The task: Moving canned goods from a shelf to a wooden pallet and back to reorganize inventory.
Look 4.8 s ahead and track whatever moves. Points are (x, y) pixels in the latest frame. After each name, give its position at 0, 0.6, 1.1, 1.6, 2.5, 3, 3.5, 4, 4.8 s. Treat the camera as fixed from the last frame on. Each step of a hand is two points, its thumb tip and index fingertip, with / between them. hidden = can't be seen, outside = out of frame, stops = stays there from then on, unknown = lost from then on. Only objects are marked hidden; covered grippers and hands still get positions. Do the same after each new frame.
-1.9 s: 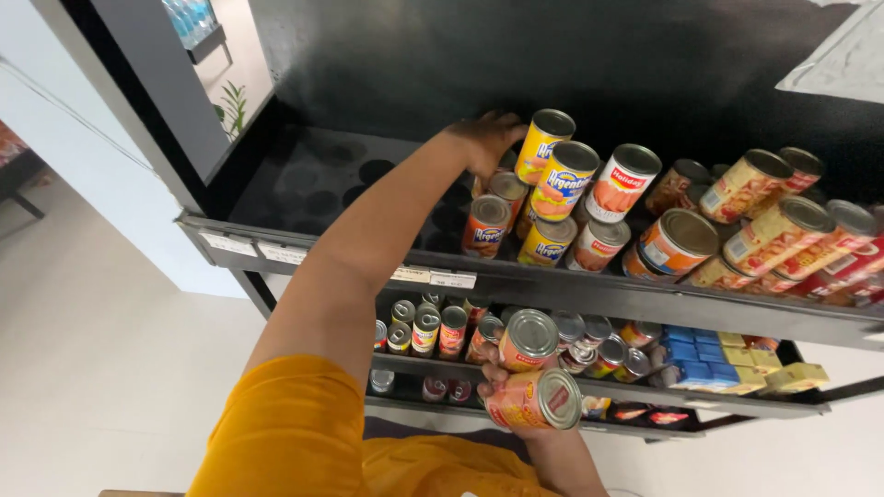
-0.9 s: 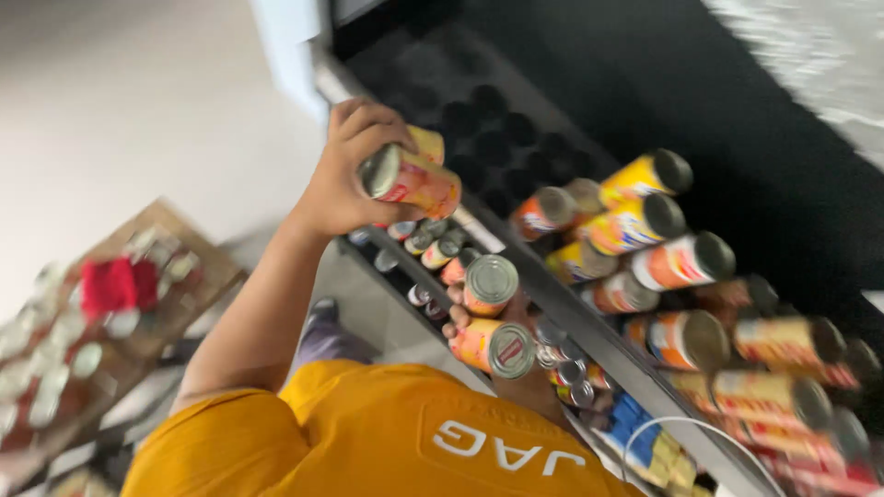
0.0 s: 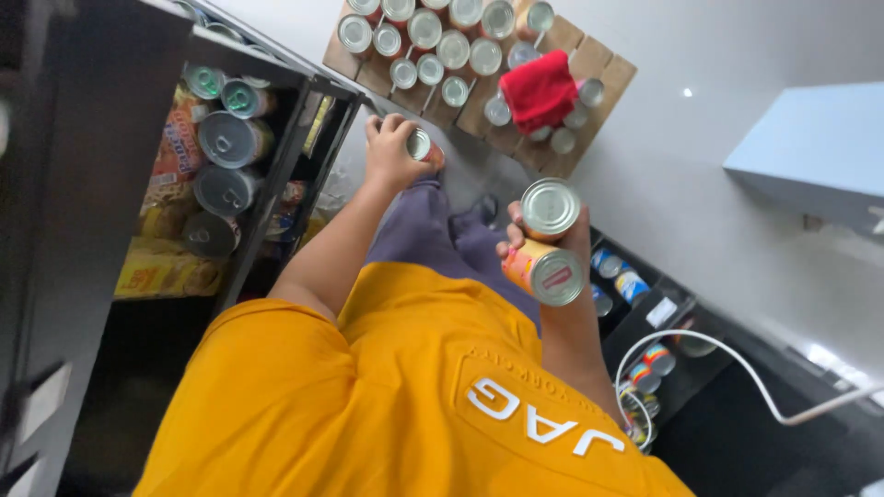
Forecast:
orange-pink can with plain lid: (548, 210) (499, 84) (476, 65) (466, 28) outside outside stops
orange-yellow can with red-stamped lid: (543, 272) (513, 147) (495, 126) (432, 43) outside outside stops
pair of orange-pink cans: (424, 148) outside outside outside stops
left hand: (431, 165)/(419, 131) outside (400, 8)/outside (438, 32)/outside (371, 19)/outside (385, 51)/(364, 22) (540, 125)/(551, 116) (565, 383)/(571, 387) outside
right hand: (575, 195)/(534, 213) (520, 59)/(489, 81) (495, 40)/(468, 61) (501, 10)/(468, 18) outside outside (579, 98)/(578, 88) (686, 444)/(687, 434) outside

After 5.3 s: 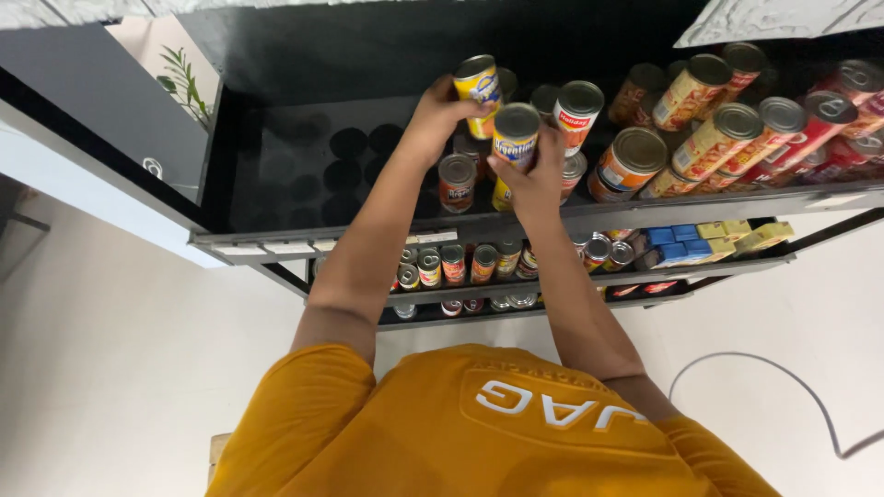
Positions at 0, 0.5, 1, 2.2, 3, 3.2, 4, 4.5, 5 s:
yellow Argentina can: (479, 95) (477, 202) (413, 473) outside outside stops
yellow Argentina can: (514, 141) (564, 220) (443, 415) outside (213, 485) stops
orange Argentina can: (457, 182) (457, 182) (457, 182) (457, 182) (457, 182) (457, 182) (457, 182) (428, 183) (529, 222)
orange Argentina can: (477, 157) (477, 157) (477, 157) (477, 157) (477, 157) (477, 157) (477, 157) (477, 157) (453, 154)
left hand: (482, 116)/(477, 85) (457, 210)/(474, 169) (412, 458)/(396, 430) outside outside outside (356, 332)/(344, 309) (446, 202)/(420, 165) (469, 168)/(444, 122)
right hand: (495, 160)/(538, 118) (584, 206)/(550, 189) (448, 429)/(424, 391) outside outside outside (469, 318)/(464, 314) (486, 254)/(503, 223) (510, 243)/(520, 215)

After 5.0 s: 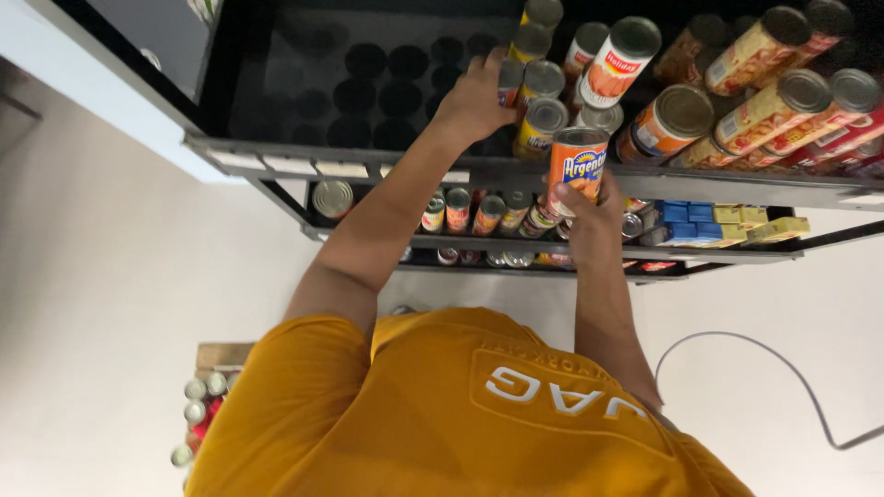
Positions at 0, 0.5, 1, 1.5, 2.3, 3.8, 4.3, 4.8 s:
orange Argentina can: (576, 170) (434, 260) (281, 335) (276, 382) (210, 405) (239, 417) (237, 417) (268, 402)
orange Argentina can: (507, 83) (322, 270) (231, 425) (211, 451) outside (245, 469) (240, 463) (264, 471)
left hand: (523, 102)/(506, 43) (352, 282)/(285, 272) (242, 424)/(214, 429) (213, 450)/(199, 449) (225, 493)/outside (261, 461)/(236, 468) (253, 454)/(225, 464) (262, 465)/(253, 468)
right hand: (558, 187)/(572, 160) (435, 299)/(396, 264) (261, 368)/(246, 339) (256, 406)/(240, 386) (200, 430)/(169, 424) (231, 437)/(200, 442) (228, 438)/(197, 442) (246, 427)/(231, 426)

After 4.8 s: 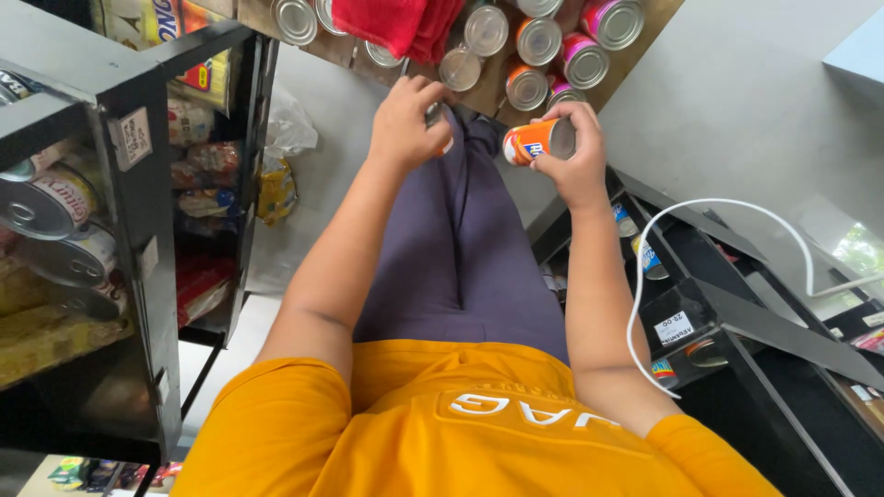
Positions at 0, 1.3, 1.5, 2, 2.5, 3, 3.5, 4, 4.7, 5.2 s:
orange Argentina can: (540, 141) (477, 147) (478, 142) (479, 146) (479, 136) (490, 128) (493, 133) (588, 33) (547, 28) (562, 47)
orange Argentina can: (437, 124) (456, 114) (458, 114) (449, 117) (445, 115) (444, 108) (443, 111) (469, 52) (496, 16) (502, 32)
left hand: (447, 118)/(448, 97) (469, 76)/(425, 52) (467, 77)/(433, 64) (456, 73)/(432, 54) (454, 68)/(432, 54) (452, 66)/(430, 54) (448, 64)/(430, 58) (480, 71)/(464, 29) (484, 62)/outside (538, 262)/(597, 194)
right hand: (533, 155)/(551, 118) (478, 125)/(534, 65) (480, 120)/(535, 67) (488, 119)/(505, 87) (477, 114)/(528, 66) (489, 106)/(544, 48) (491, 114)/(545, 55) (560, 45)/outside (531, 55)/outside (573, 215)/(686, 188)

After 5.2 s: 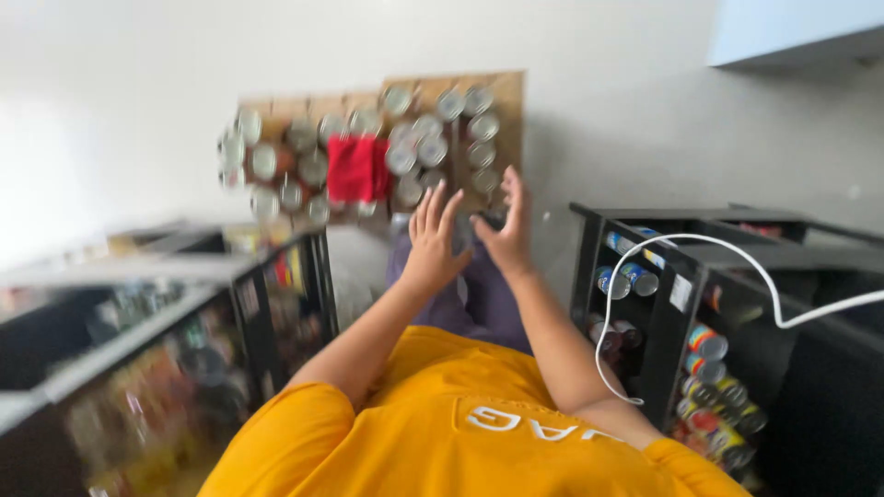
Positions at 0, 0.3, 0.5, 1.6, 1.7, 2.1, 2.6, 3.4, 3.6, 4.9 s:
yellow Argentina can: hidden hidden hidden outside outside outside outside outside outside (447, 175)
pair of yellow Argentina cans: hidden hidden hidden outside outside outside outside outside outside (401, 238)
left hand: (469, 253)/(457, 194) (517, 298)/(561, 257) (581, 329)/(635, 321) outside outside outside outside outside outside (418, 249)/(405, 237)
right hand: (473, 217)/(514, 171) (571, 265)/(603, 244) (660, 364)/(714, 352) outside outside outside outside outside outside (446, 188)/(452, 160)

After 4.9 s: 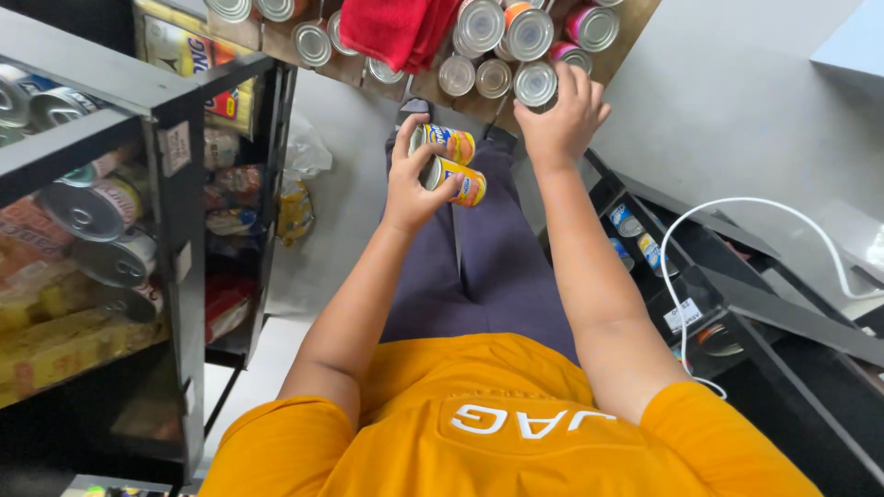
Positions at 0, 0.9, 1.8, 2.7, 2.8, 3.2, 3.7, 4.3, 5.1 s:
yellow Argentina can: (536, 84) (574, 35) (558, 68) (568, 59) (568, 59) (568, 59) (568, 59) hidden hidden
pair of yellow Argentina cans: (449, 163) (471, 161) (497, 135) (523, 91) (524, 90) (525, 85) (525, 88) hidden hidden
left hand: (459, 180)/(445, 153) (484, 185)/(473, 157) (513, 173)/(512, 137) (520, 128)/(552, 81) (517, 122)/(553, 77) (518, 115)/(537, 95) (508, 219)/(521, 205) (623, 461)/(635, 470) outside
right hand: (521, 100)/(555, 64) (557, 49)/(598, 11) (543, 69)/(563, 37) (547, 81)/(555, 56) (547, 85)/(557, 57) (554, 96)/(567, 64) (603, 152)/(635, 126) (700, 470)/(721, 466) outside

